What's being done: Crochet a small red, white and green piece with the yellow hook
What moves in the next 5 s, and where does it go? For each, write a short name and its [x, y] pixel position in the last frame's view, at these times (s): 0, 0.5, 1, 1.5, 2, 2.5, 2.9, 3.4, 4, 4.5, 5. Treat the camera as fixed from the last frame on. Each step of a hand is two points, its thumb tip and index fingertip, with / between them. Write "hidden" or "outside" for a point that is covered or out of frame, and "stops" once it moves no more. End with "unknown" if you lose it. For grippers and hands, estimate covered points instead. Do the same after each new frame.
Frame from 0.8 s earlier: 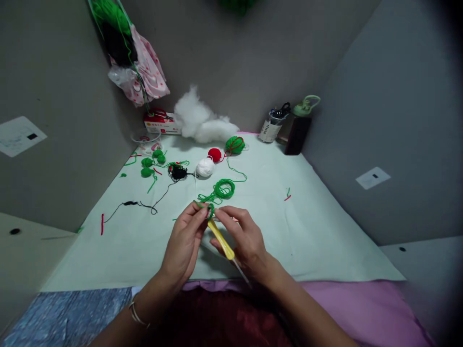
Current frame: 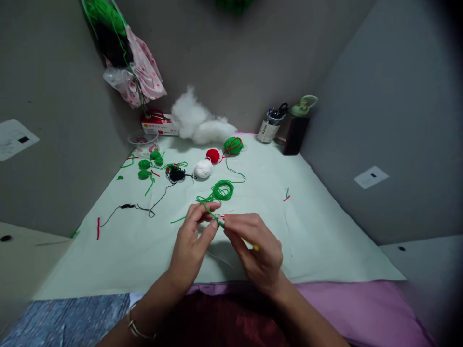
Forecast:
yellow crochet hook: [247, 241] [247, 258] [250, 232] [250, 232] [249, 232] [248, 230] [249, 228] [251, 229] [249, 232] [249, 233] [251, 230]
small red, white and green crochet piece: [219, 221] [222, 232] [223, 228] [224, 225] [224, 226] [226, 238] [227, 237] [231, 238] [229, 242] [233, 245] [235, 242]
left hand: [219, 218]/[219, 207] [225, 224]/[225, 211] [227, 226]/[226, 220] [206, 221]/[206, 222] [233, 230]/[226, 229] [228, 231]/[224, 231] [231, 226]/[230, 229] [232, 226]/[230, 232] [224, 230]/[222, 233] [223, 224]/[218, 229] [217, 231]/[213, 218]
right hand: [231, 230]/[224, 222] [235, 239]/[226, 227] [228, 230]/[228, 223] [229, 228]/[232, 227] [229, 227]/[230, 228] [229, 234]/[232, 230] [231, 232]/[238, 230] [238, 238]/[240, 231] [234, 240]/[238, 233] [237, 239]/[243, 237] [238, 237]/[245, 234]

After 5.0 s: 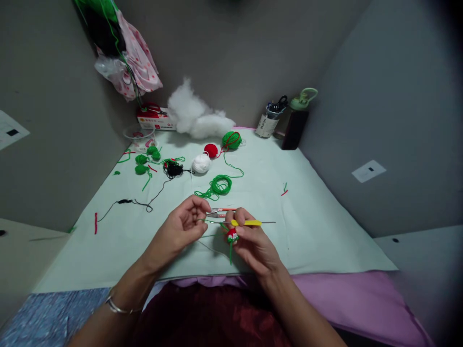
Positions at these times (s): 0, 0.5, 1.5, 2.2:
small red, white and green crochet piece: [231, 235] [239, 231] [221, 223] [222, 226]
left hand: [214, 224]/[211, 212] [193, 212]/[195, 203] [220, 226]/[225, 223] [221, 219]/[222, 218]
right hand: [235, 230]/[242, 227] [241, 224]/[249, 225] [223, 220]/[224, 221] [223, 227]/[225, 222]

